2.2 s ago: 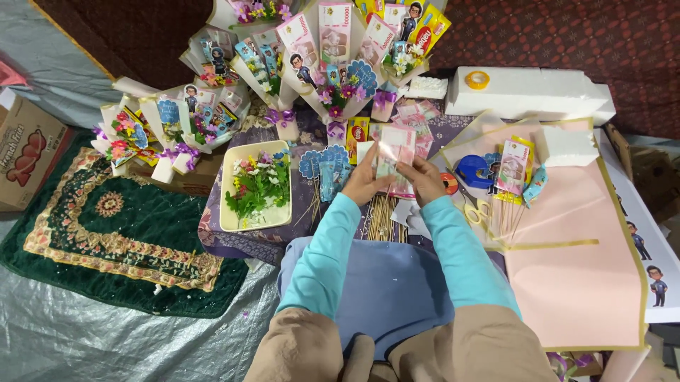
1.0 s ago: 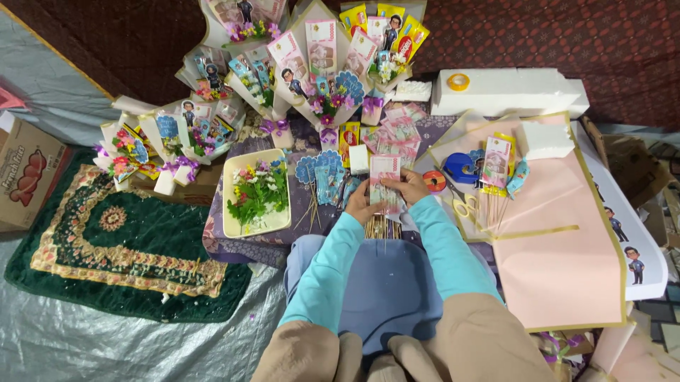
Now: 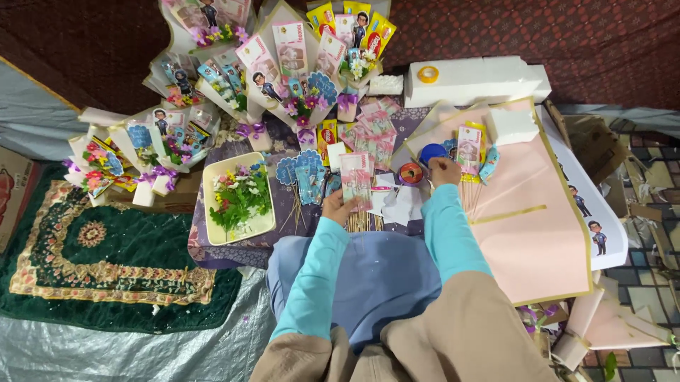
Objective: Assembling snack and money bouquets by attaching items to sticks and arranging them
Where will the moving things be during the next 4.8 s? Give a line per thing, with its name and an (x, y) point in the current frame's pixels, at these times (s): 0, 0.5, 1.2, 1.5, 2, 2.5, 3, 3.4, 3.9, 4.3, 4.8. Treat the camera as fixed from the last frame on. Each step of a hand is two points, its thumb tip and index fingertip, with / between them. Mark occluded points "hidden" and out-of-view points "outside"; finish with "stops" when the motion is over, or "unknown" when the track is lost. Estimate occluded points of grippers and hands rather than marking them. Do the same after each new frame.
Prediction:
pink banknote in clear sleeve on a stick: (356, 180) (351, 183) (344, 177) (347, 175) (359, 180) (358, 180) (348, 173) (342, 170) (346, 170) (342, 170) (338, 167)
blue tape dispenser: (433, 156) (422, 157) (410, 160) (402, 158) (376, 186) (374, 189) (363, 182) (355, 168) (358, 167) (356, 166) (352, 165)
left hand: (362, 198)/(357, 192) (359, 200)/(354, 196) (354, 195)/(350, 192) (357, 194)/(351, 191) (364, 196)/(361, 191) (366, 195)/(361, 191) (357, 187)/(354, 184) (349, 183)/(347, 180) (354, 185)/(351, 180) (351, 184)/(349, 180) (349, 181)/(347, 176)
right hand: (429, 161)/(433, 161) (417, 163)/(434, 157) (404, 173)/(421, 155) (416, 161)/(424, 152) (376, 194)/(374, 192) (378, 180)/(378, 184) (384, 181)/(385, 185) (383, 188)/(382, 187) (388, 183)/(385, 183) (389, 183)/(384, 183) (378, 190)/(371, 183)

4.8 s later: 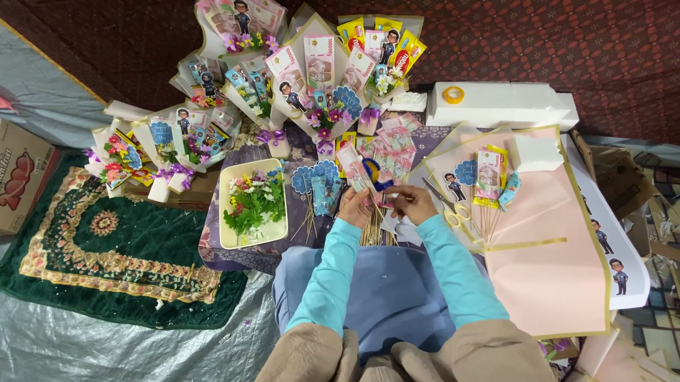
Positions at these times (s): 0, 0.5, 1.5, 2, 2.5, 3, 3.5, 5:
pink banknote in clear sleeve on a stick: (356, 173) (387, 181) (385, 181) (389, 182) (395, 177) (373, 171) (353, 168) (355, 163)
blue tape dispenser: (372, 174) (357, 184) (357, 184) (357, 184) (357, 184) (357, 184) hidden (367, 175)
left hand: (366, 188)/(365, 183) (386, 200)/(383, 192) (381, 201)/(379, 195) (388, 202)/(383, 192) (388, 206)/(384, 200) (376, 201)/(368, 195) (359, 197)/(356, 194) (370, 187)/(367, 184)
right hand: (394, 199)/(388, 192) (399, 185)/(398, 151) (383, 171)/(409, 127) (381, 175)/(413, 120) (392, 166)/(420, 120) (422, 156)/(423, 151) (397, 179)/(393, 181) (397, 193)/(398, 196)

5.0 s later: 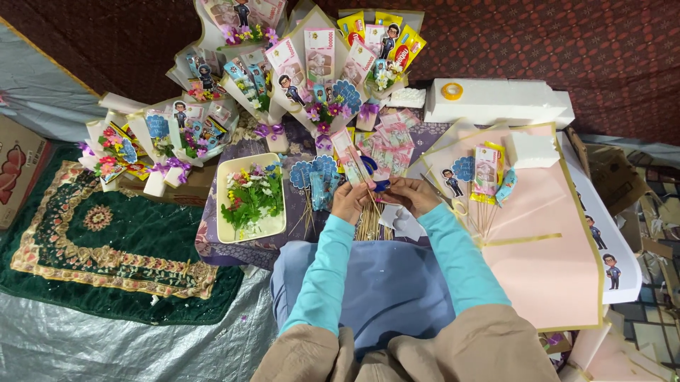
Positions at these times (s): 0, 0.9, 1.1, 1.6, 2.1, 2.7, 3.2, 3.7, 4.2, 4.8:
pink banknote in clear sleeve on a stick: (352, 160) (367, 160) (370, 162) (371, 162) (373, 160) (359, 163) (353, 168) (349, 172) (332, 159) (330, 158)
blue tape dispenser: (367, 170) (346, 179) (346, 179) (346, 179) (346, 179) (346, 179) (346, 179) (365, 184) (352, 172) (354, 169)
left hand: (366, 183)/(364, 181) (373, 192)/(365, 181) (372, 194)/(365, 182) (372, 195)/(368, 183) (373, 190)/(370, 182) (367, 190)/(367, 188) (359, 194)/(355, 193) (354, 199)/(353, 198) (344, 181)/(345, 186) (345, 179)/(345, 183)
right hand: (393, 190)/(394, 193) (390, 188)/(392, 179) (378, 194)/(372, 177) (375, 191)/(370, 169) (375, 187)/(379, 162) (373, 189)/(388, 149) (391, 173)/(388, 172) (373, 193)/(375, 196) (381, 190)/(385, 196) (381, 190)/(389, 194)

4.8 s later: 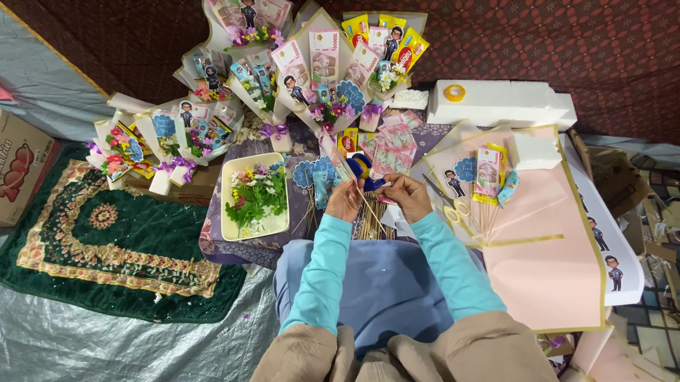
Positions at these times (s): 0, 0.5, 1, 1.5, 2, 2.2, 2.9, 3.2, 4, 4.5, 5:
pink banknote in clear sleeve on a stick: (336, 158) (370, 162) (374, 168) (371, 168) (370, 167) (371, 167) (375, 177) (382, 177) (388, 170) (493, 174) (481, 170)
pink banknote in clear sleeve on a stick: (488, 172) (488, 172) (488, 172) (488, 172) (488, 172) (488, 172) (488, 172) (488, 172) (488, 172) (498, 170) (506, 167)
blue tape dispenser: (360, 169) (357, 176) (357, 176) (357, 176) (357, 176) (357, 176) (357, 176) (357, 176) (363, 178) (365, 178) (358, 182)
left hand: (351, 180)/(350, 184) (373, 187)/(370, 187) (376, 194)/(371, 191) (377, 191)/(372, 192) (375, 190)/(373, 190) (378, 190)/(372, 188) (377, 187)/(374, 188) (380, 189)/(378, 191) (384, 183)/(379, 180) (371, 190)/(373, 188) (361, 196)/(364, 191)
right hand: (386, 190)/(394, 195) (401, 181)/(403, 176) (382, 189)/(375, 164) (381, 185)/(382, 163) (376, 184)/(390, 156) (375, 179)/(402, 144) (386, 187)/(406, 150) (384, 187)/(406, 152) (395, 200)/(403, 186) (489, 193)/(486, 197) (470, 206)/(487, 196)

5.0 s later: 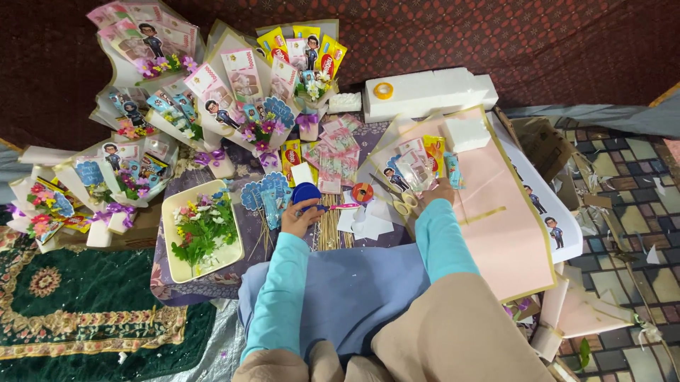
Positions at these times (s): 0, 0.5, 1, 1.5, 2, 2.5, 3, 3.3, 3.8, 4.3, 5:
pink banknote in clear sleeve on a stick: (415, 164) (407, 167) (407, 167) (407, 167) (407, 167) (400, 172) (412, 151) (441, 153) (445, 159) stops
pink banknote in clear sleeve on a stick: (442, 155) (450, 151) (416, 173) (418, 169) (418, 157) (408, 173) (416, 152) (441, 154) (443, 160) stops
blue tape dispenser: (306, 196) (303, 198) (306, 200) (306, 198) (304, 199) (307, 200) (307, 199) (306, 199) (315, 195) (359, 180) (373, 164)
left hand: (314, 208)/(316, 202) (309, 212)/(313, 205) (311, 214)/(315, 206) (311, 215)/(315, 206) (308, 216)/(313, 205) (310, 217)/(315, 206) (309, 216)/(315, 206) (308, 215)/(314, 205) (311, 207)/(287, 185) (308, 196)/(302, 190) (323, 194)/(295, 174)
right hand: (421, 195)/(435, 183) (447, 178)/(453, 180) (421, 198)/(439, 185) (426, 193)/(437, 188) (426, 188)/(434, 173) (423, 196)/(432, 193) (428, 178)/(428, 181) (444, 180)/(444, 182) (388, 174)/(393, 172) (365, 181)/(370, 173) (379, 169)/(386, 163)

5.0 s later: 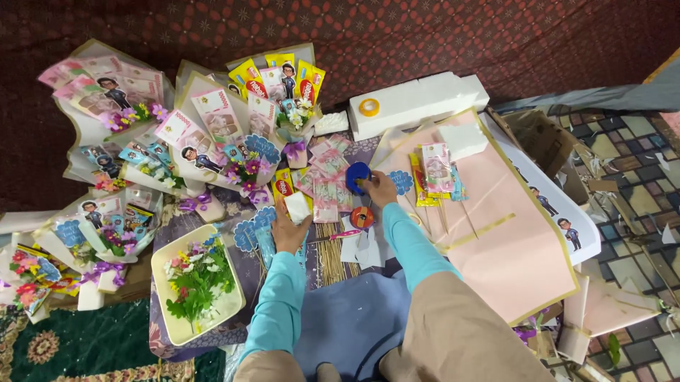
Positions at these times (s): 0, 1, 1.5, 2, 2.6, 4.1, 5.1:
pink banknote in clear sleeve on a stick: (437, 168) (437, 168) (461, 163) (463, 174) stops
small white foam block: (297, 207) (297, 224) (291, 234) (293, 232) (308, 228) (318, 225) (325, 224)
yellow Nabati wafer pack on a stick: (423, 177) (423, 177) (423, 177) (403, 176) (376, 179) (381, 172) (337, 158)
yellow Nabati wafer pack on a stick: (409, 176) (409, 176) (409, 176) (417, 164) (408, 170) (416, 175) (416, 175)
left hand: (312, 216)/(280, 199) (315, 233)/(297, 216) (318, 243)/(293, 223) (323, 237)/(298, 222) (332, 233)/(312, 215) (334, 234)/(322, 221) (340, 236)/(327, 216)
right hand: (366, 182)/(372, 174) (433, 197)/(439, 197) (436, 190)/(438, 191) (423, 189)/(431, 187) (405, 189)/(408, 193) (383, 188)/(408, 184) (355, 181)/(361, 170)

